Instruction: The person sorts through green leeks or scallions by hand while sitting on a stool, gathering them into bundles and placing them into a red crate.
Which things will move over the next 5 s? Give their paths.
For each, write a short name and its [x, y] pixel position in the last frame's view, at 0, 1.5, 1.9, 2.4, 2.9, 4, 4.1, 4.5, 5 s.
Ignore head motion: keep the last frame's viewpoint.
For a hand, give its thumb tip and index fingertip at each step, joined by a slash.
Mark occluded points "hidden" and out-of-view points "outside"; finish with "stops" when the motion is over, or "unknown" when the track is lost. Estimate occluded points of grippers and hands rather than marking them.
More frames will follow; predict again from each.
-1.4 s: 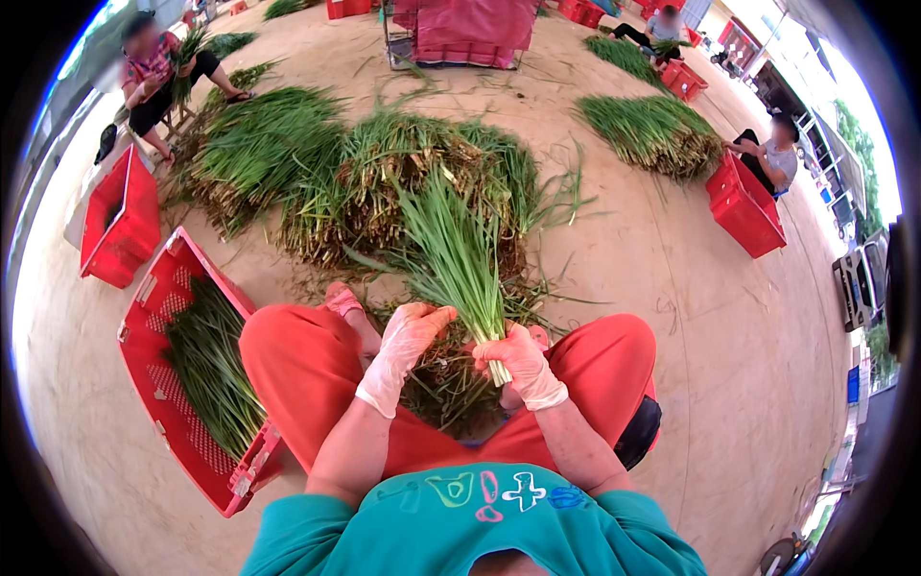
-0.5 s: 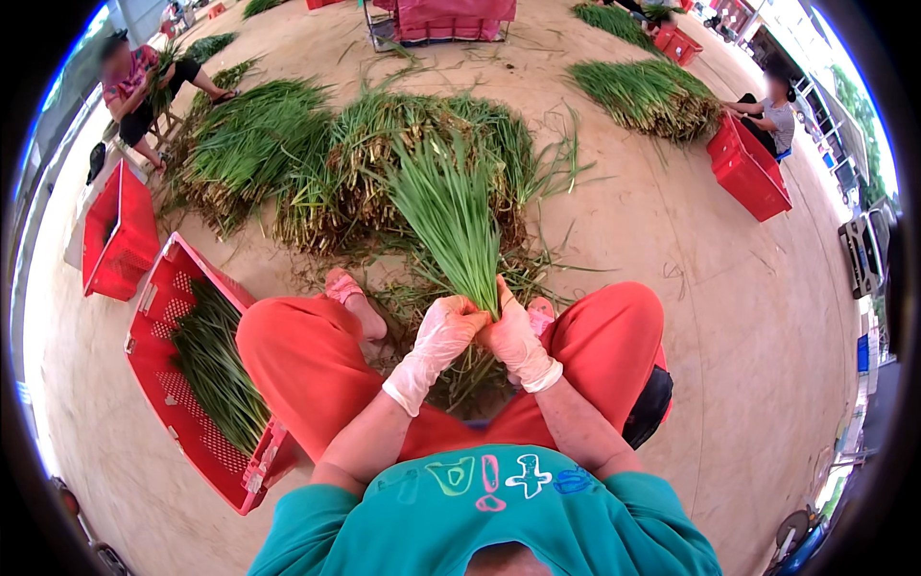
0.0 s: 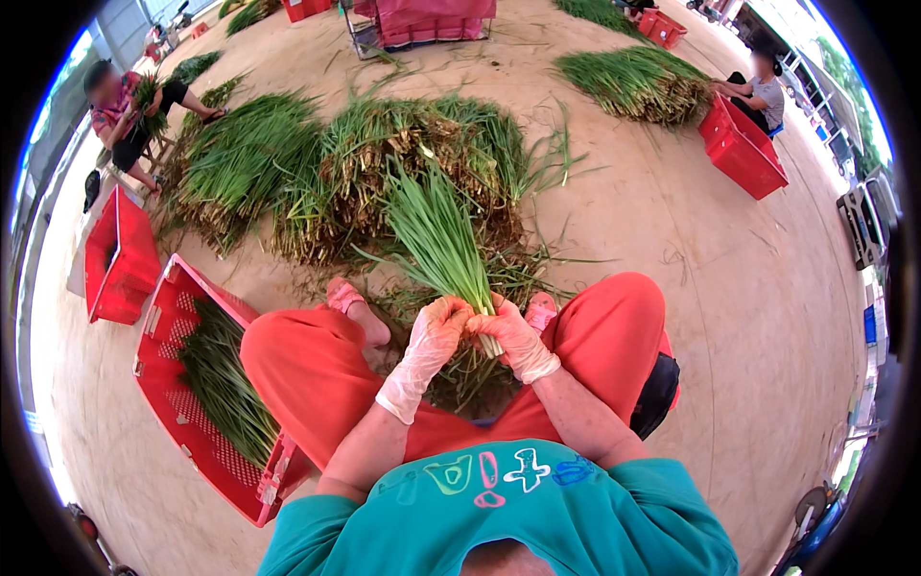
bunch of green scallions: [449, 256] [439, 253] [434, 275] [450, 273] [423, 226] [443, 238] [455, 257] [440, 260] [461, 236]
left hand: [467, 310]/[470, 314] [465, 329]/[471, 317] [462, 334]/[463, 330] [477, 360]/[481, 362] [468, 318]/[477, 290] [459, 307]/[470, 298] [442, 306]/[437, 301] [421, 249]/[413, 249] [488, 309]/[488, 297]
right hand: [469, 323]/[466, 298] [450, 325]/[445, 299] [462, 352]/[450, 322] [468, 319]/[458, 308] [486, 326]/[482, 247] [466, 337]/[458, 325] [475, 336]/[469, 325] [471, 355]/[467, 333] [482, 317]/[478, 296]

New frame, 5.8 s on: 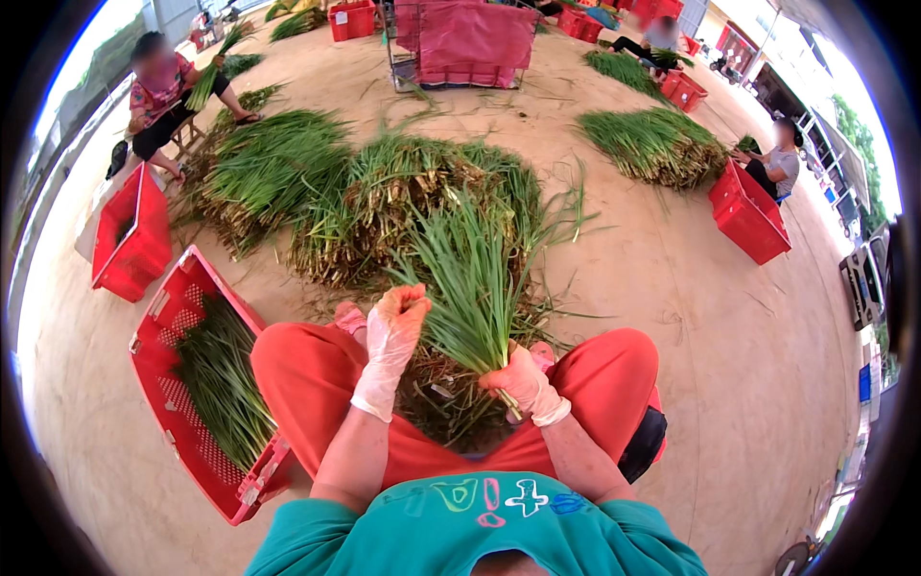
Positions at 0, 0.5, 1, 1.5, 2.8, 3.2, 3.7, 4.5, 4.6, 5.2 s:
bunch of green scallions: [472, 302] [453, 306] [504, 288] [475, 273] [490, 294] [490, 288] [520, 269] [501, 296] [527, 288] [470, 253]
left hand: [425, 298]/[419, 288] [435, 317]/[428, 323] [334, 286]/[342, 284] [464, 295]/[455, 288] [461, 287]/[475, 255] [357, 242]/[360, 237] [485, 333]/[491, 331] [325, 234]/[327, 238] [348, 262]/[343, 261] [503, 318]/[505, 298]
right hand: [480, 380]/[477, 345] [483, 380]/[484, 353] [501, 349]/[504, 336] [481, 376]/[483, 348] [507, 379]/[509, 357] [522, 372]/[522, 353] [517, 352]/[520, 338] [531, 380]/[532, 368] [536, 362]/[535, 355] [486, 374]/[492, 341]

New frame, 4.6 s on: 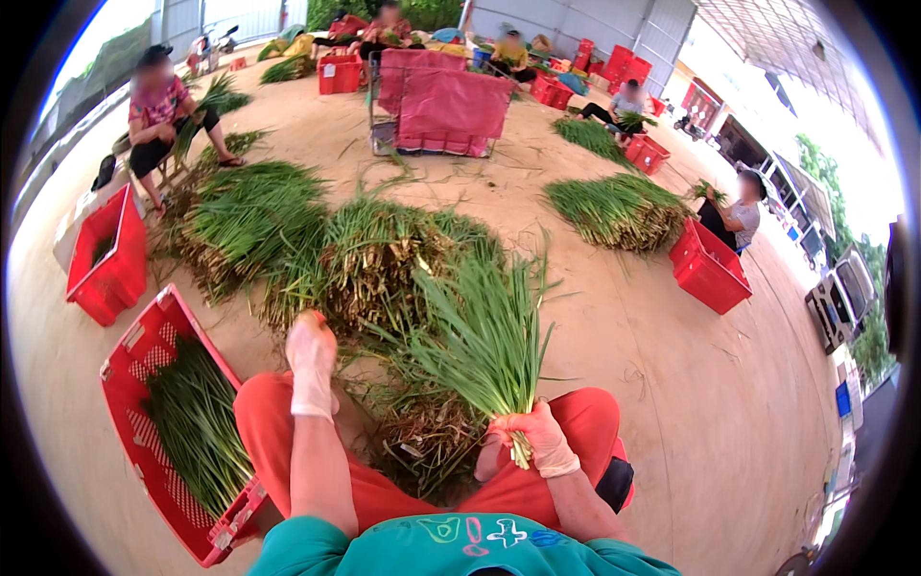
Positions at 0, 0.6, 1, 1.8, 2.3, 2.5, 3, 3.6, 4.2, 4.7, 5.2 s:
bunch of green scallions: [492, 353] [439, 321] [434, 323] [430, 357] [433, 358] [436, 355] [465, 322] [471, 315] [492, 331] [544, 349] [577, 405]
left hand: [322, 323]/[317, 322] [470, 380]/[471, 362] [463, 379]/[469, 366] [380, 288]/[377, 287] [386, 307]/[387, 304] [379, 309]/[383, 310] [343, 341]/[348, 312] [331, 280]/[334, 283] [325, 285]/[338, 288] [414, 310]/[413, 301] [420, 316]/[431, 305]
right hand: [502, 420]/[501, 414] [454, 432]/[460, 402] [455, 416]/[447, 392] [464, 430]/[454, 409] [464, 430]/[453, 411] [465, 423]/[456, 404] [498, 409]/[485, 383] [521, 419]/[505, 385] [553, 433]/[537, 401] [597, 462]/[581, 427] [618, 511]/[598, 484]

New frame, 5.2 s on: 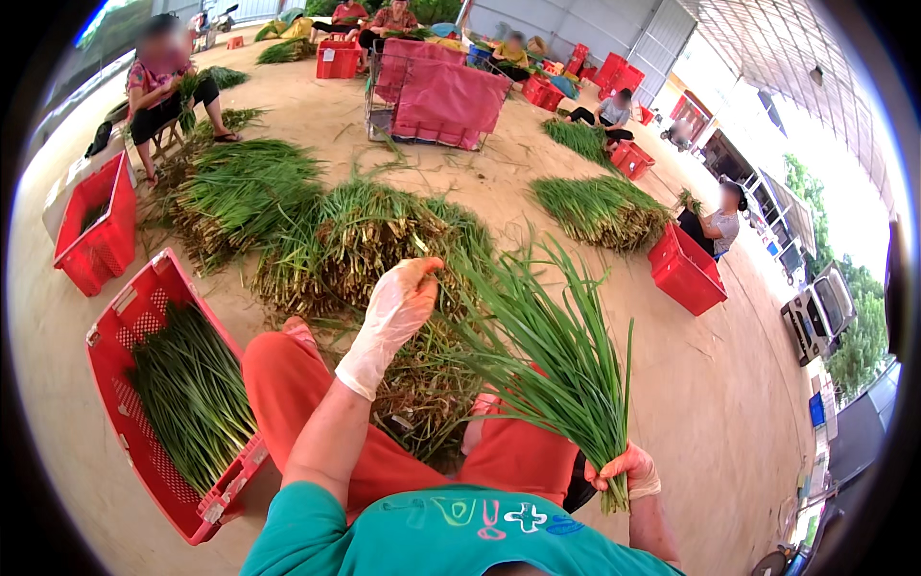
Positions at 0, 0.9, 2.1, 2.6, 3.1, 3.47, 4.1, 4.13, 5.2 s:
bunch of green scallions: [568, 372] [573, 396] [563, 425] [563, 425] [555, 426] [557, 424] [553, 433] [552, 432] [543, 439]
left hand: [430, 279]/[440, 270] [506, 400]/[506, 398] [456, 338]/[455, 340] [498, 371]/[494, 369] [449, 314]/[448, 305] [512, 322]/[505, 324] [481, 302]/[485, 315] [479, 295]/[485, 309] [523, 278]/[533, 286]
right hand: [610, 473]/[589, 449] [607, 491]/[585, 470] [597, 513]/[570, 496] [599, 512]/[579, 498] [597, 510]/[579, 492] [598, 509]/[581, 492] [595, 514]/[578, 497] [595, 514]/[578, 497] [592, 521]/[573, 502]

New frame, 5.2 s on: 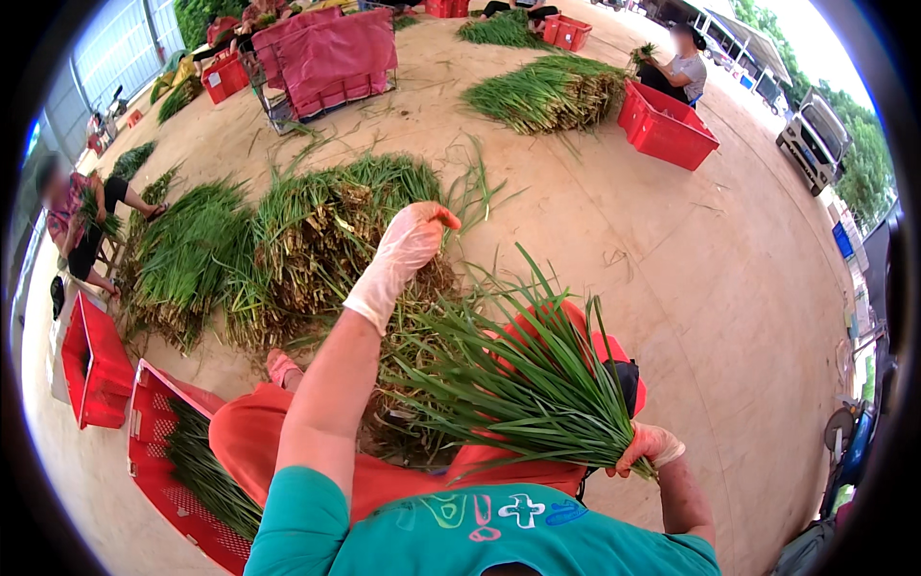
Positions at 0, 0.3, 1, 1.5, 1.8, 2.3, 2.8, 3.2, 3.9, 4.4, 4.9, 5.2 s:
bunch of green scallions: [547, 392] [548, 390] [544, 400] [543, 399] [536, 396] [534, 394] [529, 394] [543, 371] [436, 287] [373, 284] [333, 271] [331, 273]
red plastic stool: [614, 360] [614, 360] [614, 360] [614, 360] [614, 360] [614, 360] [614, 360] [614, 360] [614, 360] [614, 360] [574, 369] [578, 372]
black drawstring bag: [622, 386] [622, 386] [622, 386] [622, 386] [622, 386] [622, 386] [622, 386] [622, 386] [622, 386] [622, 386] [579, 408] [583, 414]
left hand: [450, 225]/[467, 228] [457, 258]/[468, 264] [482, 252]/[501, 245] [518, 256]/[524, 258] [493, 232]/[501, 238] [498, 252]/[510, 252] [443, 228]/[448, 241] [356, 250]/[354, 226] [471, 388]/[453, 327] [384, 308]/[390, 277] [334, 293]/[349, 262] [334, 289]/[352, 260]
right hand: [623, 474]/[600, 455] [625, 473]/[603, 457] [622, 474]/[600, 458] [616, 472]/[597, 459] [610, 474]/[593, 461] [610, 474]/[592, 458] [606, 476]/[593, 464] [598, 473]/[579, 456] [440, 389]/[459, 332] [642, 346]/[641, 336] [627, 403]/[610, 398] [631, 411]/[617, 402]

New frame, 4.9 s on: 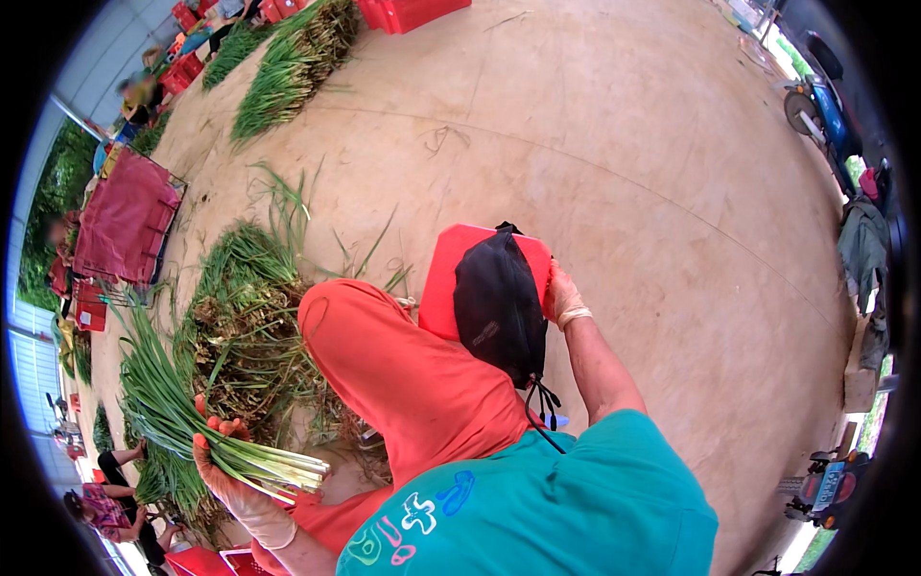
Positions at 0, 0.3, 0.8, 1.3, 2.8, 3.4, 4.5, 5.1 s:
bunch of green scallions: [190, 420] [190, 423] [192, 432] [195, 426] [251, 397] [271, 397] [284, 395] [270, 423]
red plastic stool: [463, 276] [469, 277] [529, 294] stops
black drawstring bag: [499, 305] [507, 308] [581, 316] stops
left hand: [199, 436]/[197, 401] [196, 433]/[197, 398] [195, 435]/[195, 400] [196, 430]/[198, 395] [290, 418]/[282, 399] [308, 423]/[301, 416] [363, 471]/[362, 473] [318, 419]/[306, 402]
right hand: [550, 256]/[530, 266] [564, 258]/[543, 261] [619, 262]/[602, 264] [634, 254]/[634, 266] [323, 448]/[315, 442] [330, 437]/[318, 427] [352, 394]/[319, 349] [344, 428]/[300, 369]

